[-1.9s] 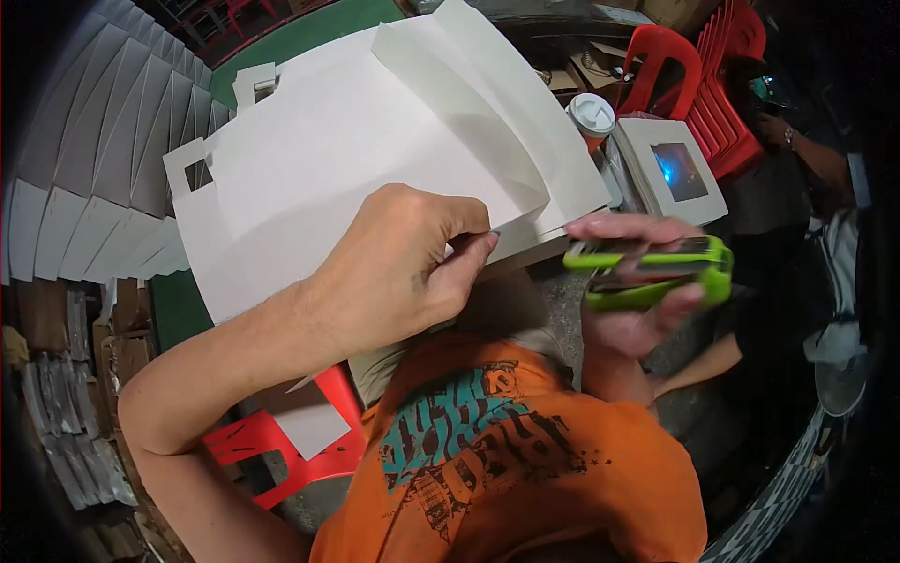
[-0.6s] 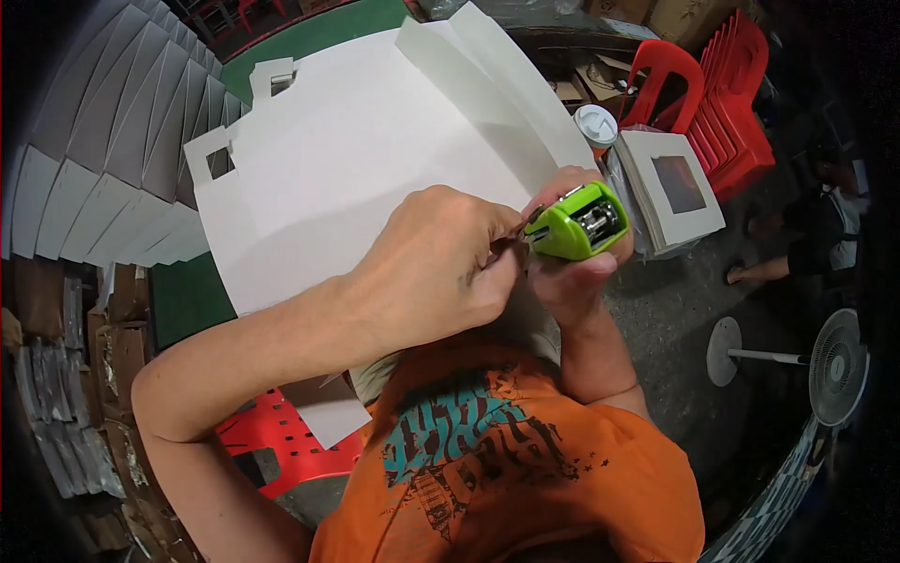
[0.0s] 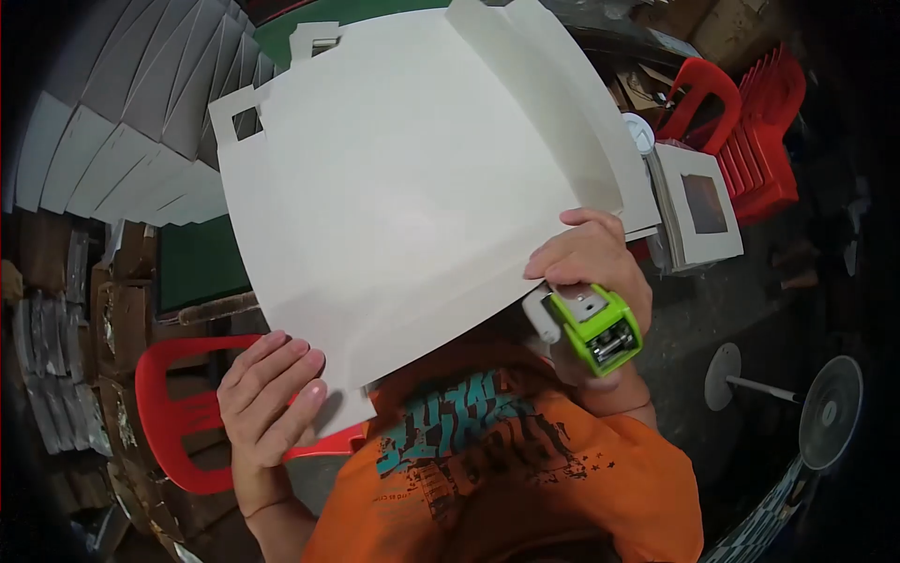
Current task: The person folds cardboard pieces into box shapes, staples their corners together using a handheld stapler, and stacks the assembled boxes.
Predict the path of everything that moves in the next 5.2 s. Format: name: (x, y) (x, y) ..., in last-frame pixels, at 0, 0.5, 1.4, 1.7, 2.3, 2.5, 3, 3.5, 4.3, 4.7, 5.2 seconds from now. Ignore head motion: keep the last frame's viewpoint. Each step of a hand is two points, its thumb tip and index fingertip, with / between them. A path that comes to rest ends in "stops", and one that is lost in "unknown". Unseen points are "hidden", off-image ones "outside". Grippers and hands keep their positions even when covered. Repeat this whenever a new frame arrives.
green handheld stapler: (591, 327) (562, 264) (572, 278) (553, 289) (548, 351) (552, 346) (554, 364) (547, 297) (558, 259) (644, 266) (628, 300)
white cardboard box: (415, 197) (378, 205) (394, 167) (394, 167) (394, 169) (401, 171) (395, 196) (371, 206) (372, 195) (378, 176) (395, 151)
left hand: (338, 412)/(314, 378) (457, 418)/(474, 437) (465, 357)/(456, 351) (461, 356)/(448, 350) (460, 344)/(435, 325) (422, 328)/(373, 291) (433, 373)/(460, 321) (385, 388)/(442, 345) (345, 341)/(408, 327) (440, 318)/(456, 305) (524, 219)/(504, 230)
right hand: (566, 370)/(553, 271) (607, 343)/(530, 249) (700, 336)/(499, 283) (650, 352)/(497, 292) (603, 448)/(498, 348) (600, 420)/(510, 350) (527, 411)/(527, 310) (580, 361)/(513, 271) (634, 294)/(521, 266) (724, 284)/(580, 247) (687, 303)/(583, 279)

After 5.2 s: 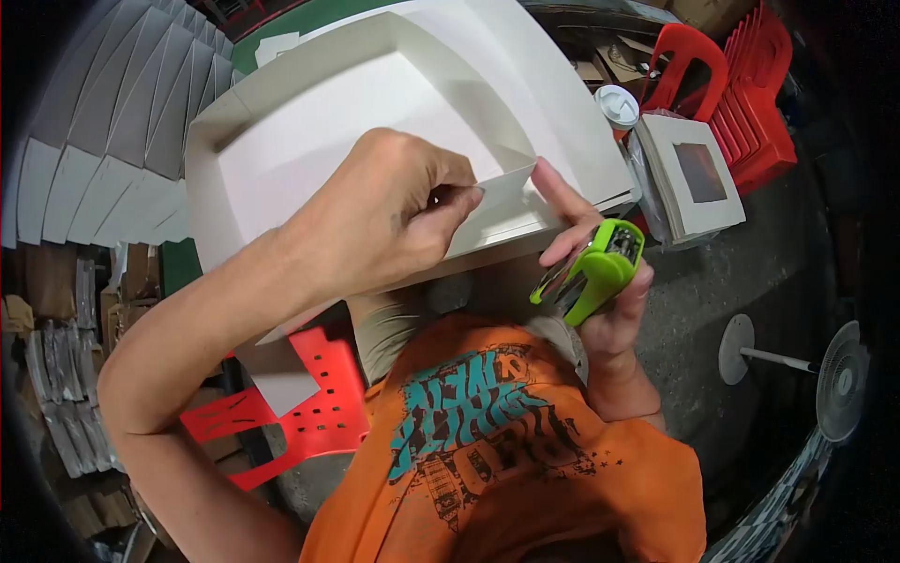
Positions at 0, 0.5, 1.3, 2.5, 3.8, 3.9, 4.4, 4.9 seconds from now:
green handheld stapler: (593, 270) (599, 263) (595, 176) (481, 364) (428, 313) (429, 313) (432, 317) (457, 357)
white cardboard box: (359, 148) (355, 147) (373, 156) (370, 190) stops
strip of staples: hidden hidden hidden hidden (615, 182) (609, 183) (607, 189) (695, 234)
left hand: (473, 196)/(456, 210) (469, 194)/(447, 214) (496, 211)/(473, 226) (417, 493)/(460, 451) (429, 327)/(430, 315) (431, 326)/(431, 314) (436, 329)/(435, 321) (458, 371)/(449, 347)
right hand: (657, 268)/(548, 253) (685, 243)/(557, 245) (625, 222)/(558, 147) (481, 383)/(473, 349) (619, 192)/(622, 184) (616, 202)/(617, 187) (613, 196)/(615, 189) (684, 248)/(669, 234)

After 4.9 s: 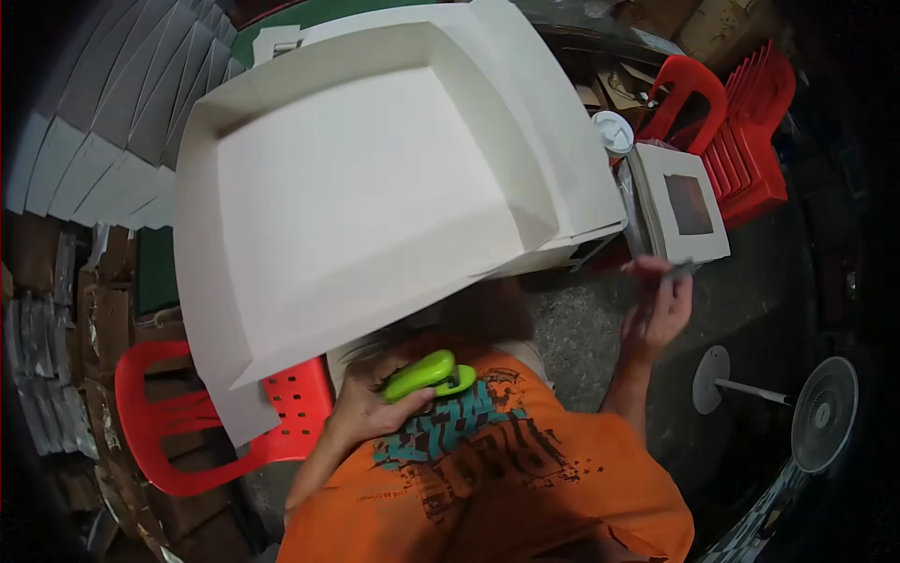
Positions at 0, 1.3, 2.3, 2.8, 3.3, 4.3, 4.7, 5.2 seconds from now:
green handheld stapler: (426, 377) (304, 401) (322, 449) (331, 434) (330, 436) (444, 409) (514, 361) (674, 354)
white cardboard box: (359, 197) (359, 197) (359, 197) (359, 197) (359, 197) (359, 197) (359, 197) (377, 170)
strip of staples: (682, 269) (474, 444) (406, 426) (411, 412) (412, 412) hidden hidden hidden
left hand: (427, 391)/(419, 366) (249, 438)/(287, 380) (288, 545)/(278, 482) (302, 538)/(294, 471) (294, 535)/(291, 474) (420, 421)/(416, 400) (364, 495)/(336, 440) (475, 251)/(488, 243)
right hand: (670, 282)/(655, 267) (458, 439)/(458, 411) (415, 414)/(407, 398) (421, 407)/(417, 386) (424, 401)/(415, 385) (439, 435)/(438, 404) (496, 406)/(485, 360) (695, 474)/(674, 267)

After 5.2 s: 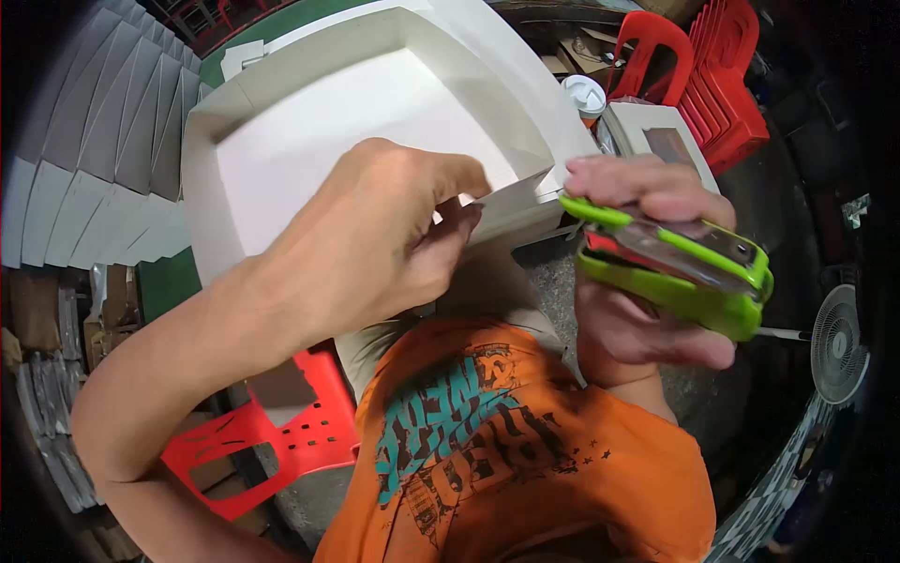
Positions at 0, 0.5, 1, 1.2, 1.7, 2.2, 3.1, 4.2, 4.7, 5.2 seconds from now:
green handheld stapler: (672, 267) (583, 179) (616, 189) (603, 276) (559, 232) (422, 119) (438, 220) (602, 213) (574, 156) (579, 160)
white cardboard box: (359, 162) (359, 161) (352, 165) (362, 181) (347, 188) (311, 182) (318, 170) (321, 173) (296, 118) hidden
left hand: (462, 211)/(473, 202) (487, 200)/(491, 198) (473, 231)/(471, 192) (332, 413)/(300, 294) (227, 350)/(243, 351) (367, 353)/(392, 326) (382, 328)/(373, 321) (341, 352)/(296, 260) (171, 284)/(185, 195) unknown
right hand: (722, 390)/(652, 184) (634, 235)/(547, 133) (694, 278)/(568, 137) (545, 270)/(554, 213) (627, 327)/(521, 183) (418, 133)/(402, 130) (565, 238)/(386, 233) (757, 267)/(535, 167) (659, 171)/(545, 120) (665, 168)/(559, 121)

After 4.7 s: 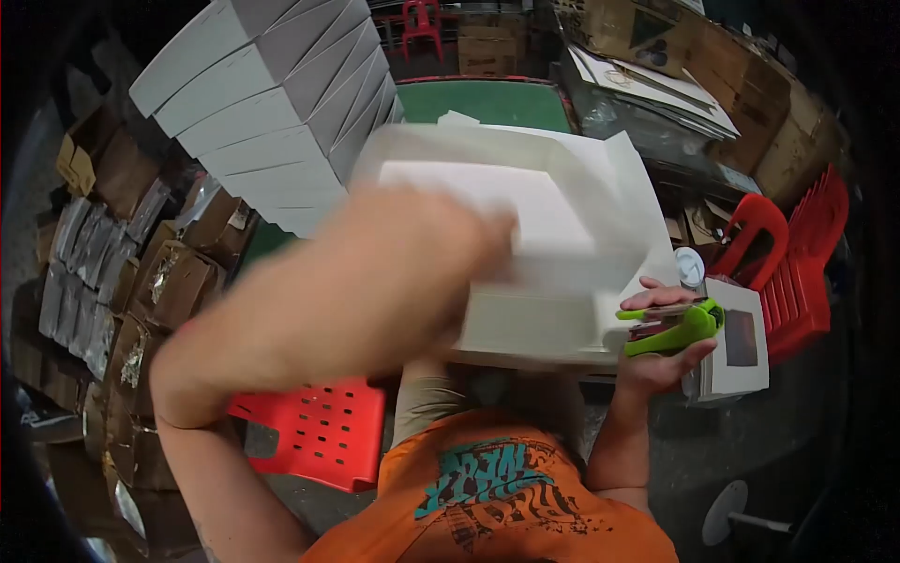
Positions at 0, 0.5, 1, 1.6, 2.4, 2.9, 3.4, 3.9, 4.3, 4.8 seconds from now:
green handheld stapler: (672, 327) (673, 329) (671, 330) (668, 376) (602, 420) (599, 419) (652, 432) (672, 390) (659, 401) (656, 394)
white cardboard box: (499, 211) outside (193, 13) (247, 1) hidden hidden hidden hidden hidden hidden
white cardboard box: (591, 303) (591, 303) (591, 303) (591, 303) (601, 252) (601, 254) (623, 264) (561, 288) (555, 277) (549, 273)
right hand: (716, 349)/(663, 297) (721, 348)/(671, 300) (717, 347)/(668, 301) (682, 417)/(650, 349) (586, 407)/(612, 393) (585, 408)/(610, 393) (628, 430)/(634, 416) (663, 409)/(647, 364) (650, 432)/(638, 355) (661, 400)/(641, 345)

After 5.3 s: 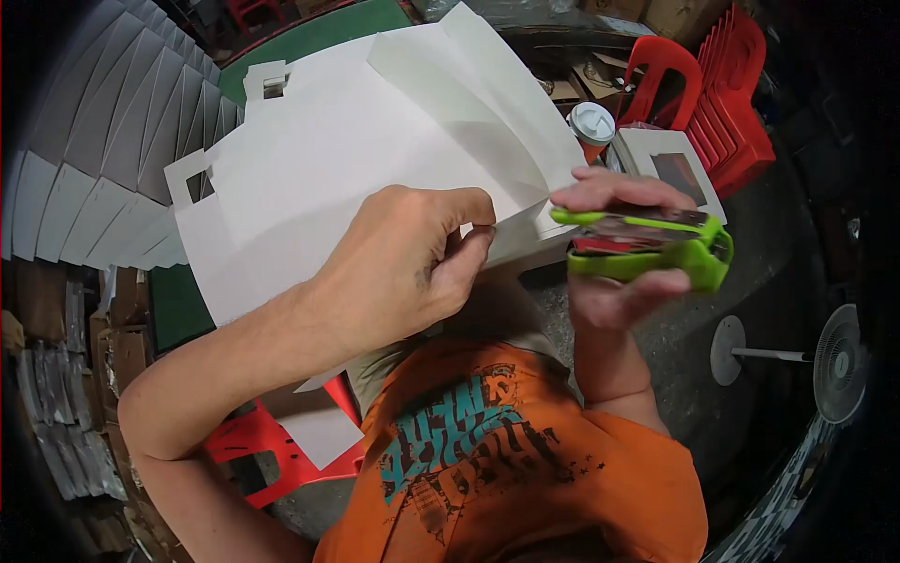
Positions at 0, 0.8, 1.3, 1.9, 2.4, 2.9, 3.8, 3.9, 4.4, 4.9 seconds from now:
green handheld stapler: (652, 246) (560, 226) (623, 292) (547, 276) (476, 211) (529, 224) (450, 296) (451, 288) (496, 409) (658, 312)
white cardboard box: (363, 194) (349, 194) (343, 210) (336, 222) (348, 204) (359, 170) (351, 172) (350, 175) (381, 185) (398, 237)
left hand: (481, 234)/(480, 237) (481, 244)/(485, 244) (390, 463)/(385, 326) (275, 383)/(214, 376) (415, 369)/(439, 357) (426, 336)/(415, 323) (404, 328)/(369, 294) (395, 323)/(358, 287) (428, 320)/(398, 334) (358, 404)/(363, 384)
right hand: (675, 291)/(608, 173) (568, 279)/(528, 189) (635, 351)/(565, 221) (575, 351)/(510, 234) (498, 253)/(464, 218) (664, 234)/(457, 225) (477, 352)/(416, 302) (492, 342)/(419, 294) (465, 358)/(485, 342) (677, 345)/(611, 285)

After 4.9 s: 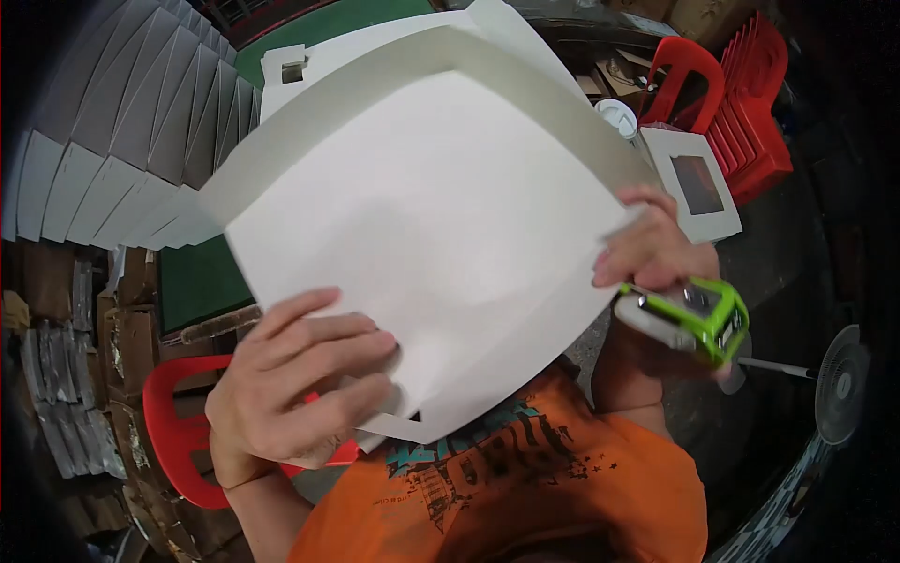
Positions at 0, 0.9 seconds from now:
green handheld stapler: (686, 320) (564, 259)
white cardboard box: (422, 225) (356, 228)
left hand: (372, 399)/(378, 378) (356, 376)/(393, 337)
right hand: (704, 355)/(639, 288) (636, 303)/(513, 255)

